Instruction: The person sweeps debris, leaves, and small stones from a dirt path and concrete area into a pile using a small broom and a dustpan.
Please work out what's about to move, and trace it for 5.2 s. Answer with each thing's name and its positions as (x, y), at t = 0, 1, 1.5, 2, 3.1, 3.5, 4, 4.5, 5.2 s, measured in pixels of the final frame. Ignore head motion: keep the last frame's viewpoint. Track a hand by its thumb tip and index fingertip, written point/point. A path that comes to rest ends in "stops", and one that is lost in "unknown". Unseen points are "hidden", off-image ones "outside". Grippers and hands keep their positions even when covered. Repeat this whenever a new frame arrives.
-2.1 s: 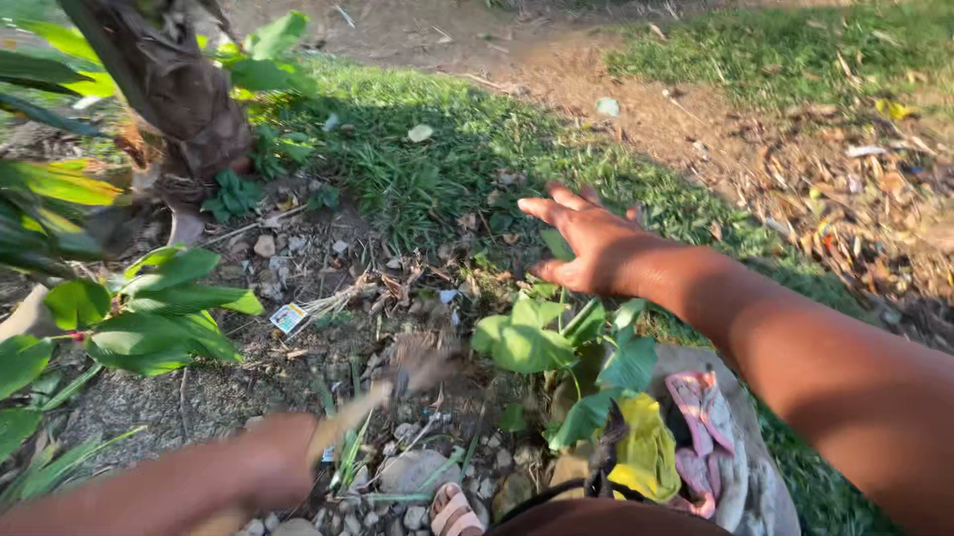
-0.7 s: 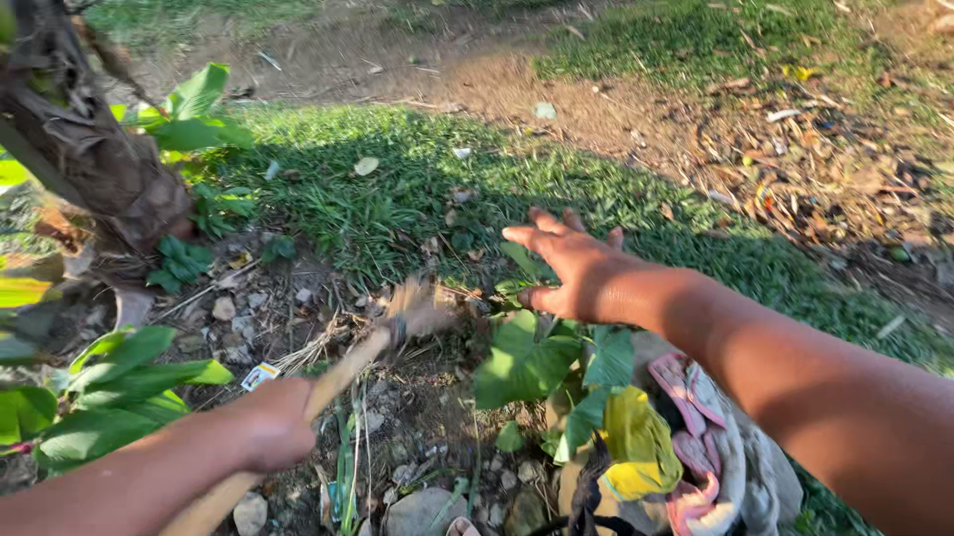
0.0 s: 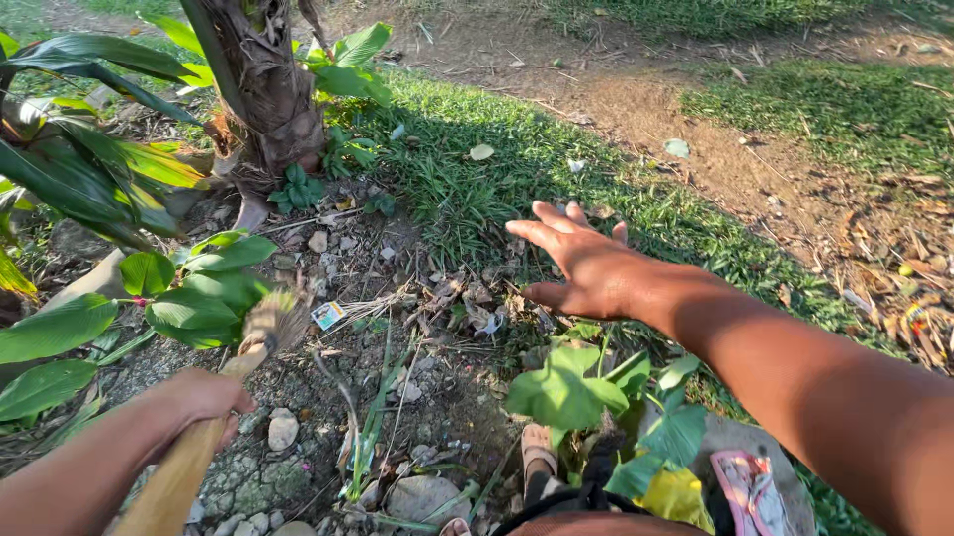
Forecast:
small broom with wooden handle: (224, 390) (480, 264) (512, 160) (316, 321) (472, 228) (557, 105) (657, 3) outside outside
small blue and white packet: (328, 314) (328, 314) (328, 314) (328, 314) (490, 180) hidden hidden hidden hidden
dry leaves and twigs: (455, 305) (563, 217) (596, 180) (585, 225) (585, 225) (585, 225) (585, 225) (599, 196) (611, 177)
left hand: (258, 402)/(240, 416) (485, 287)/(481, 294) (478, 195)/(492, 184) (362, 301)/(353, 308) (477, 228)/(477, 241) (524, 119)/(542, 109) (613, 93)/(606, 83) (650, 72)/(636, 78) (657, 73)/(649, 73)
right hand: (529, 299)/(512, 226) (633, 164)/(614, 111) (579, 132)/(551, 87) (564, 149)/(534, 103) (531, 130)/(489, 84) (590, 134)/(520, 100) outside outside outside

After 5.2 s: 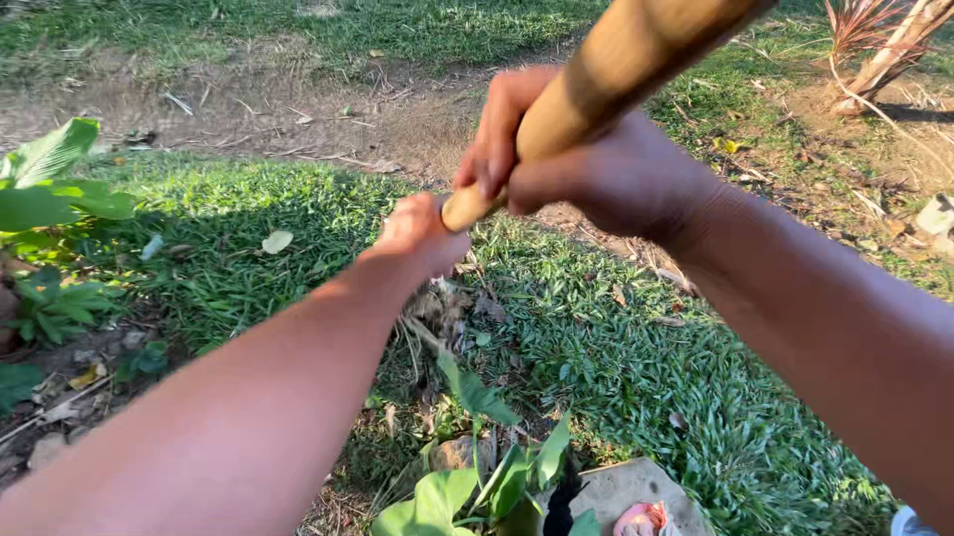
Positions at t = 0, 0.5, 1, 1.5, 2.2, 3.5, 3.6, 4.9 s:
small broom with wooden handle: (499, 176) (280, 479) outside (358, 424) (326, 480) outside outside outside
small blue and white packet: hidden hidden (326, 376) (359, 327) stops
dry leaves and twigs: (447, 310) (387, 331) (425, 317) (416, 288) (424, 311) stops
left hand: (456, 244)/(447, 237) (335, 425)/(332, 435) outside (407, 413)/(396, 422) (353, 450)/(349, 460) outside outside outside
right hand: (512, 205)/(508, 179) (409, 362)/(325, 348) (505, 311)/(454, 276) (501, 315)/(453, 285) (524, 331)/(479, 302) (353, 492)/(279, 486) (342, 518)/(266, 514) (337, 358)/(267, 342)

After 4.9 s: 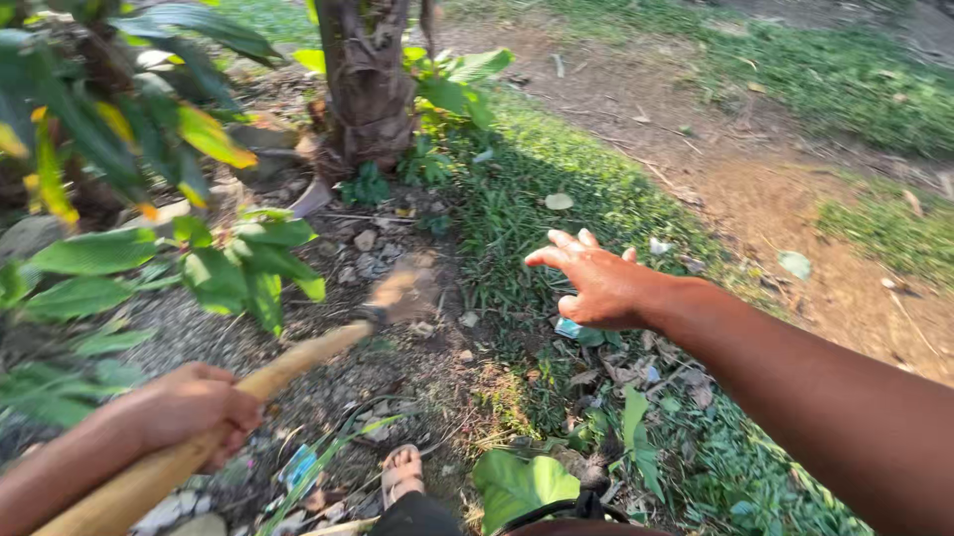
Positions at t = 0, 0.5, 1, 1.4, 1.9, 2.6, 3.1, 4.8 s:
small broom with wooden handle: (276, 375) (369, 332) (269, 272) (372, 244) (385, 227) (326, 195) (331, 147) hidden
left hand: (258, 420)/(241, 436) (364, 358)/(361, 359) (267, 306)/(263, 310) (362, 271)/(360, 273) (390, 254)/(384, 257) (337, 215)/(331, 224) (314, 175)/(314, 174) unknown
right hand: (570, 314)/(531, 268) (523, 276)/(493, 235) (489, 220)/(460, 185) (504, 189)/(474, 158) (571, 157)/(539, 128) (542, 128)/(513, 107) (511, 100)/(489, 76) (608, 104)/(586, 80)

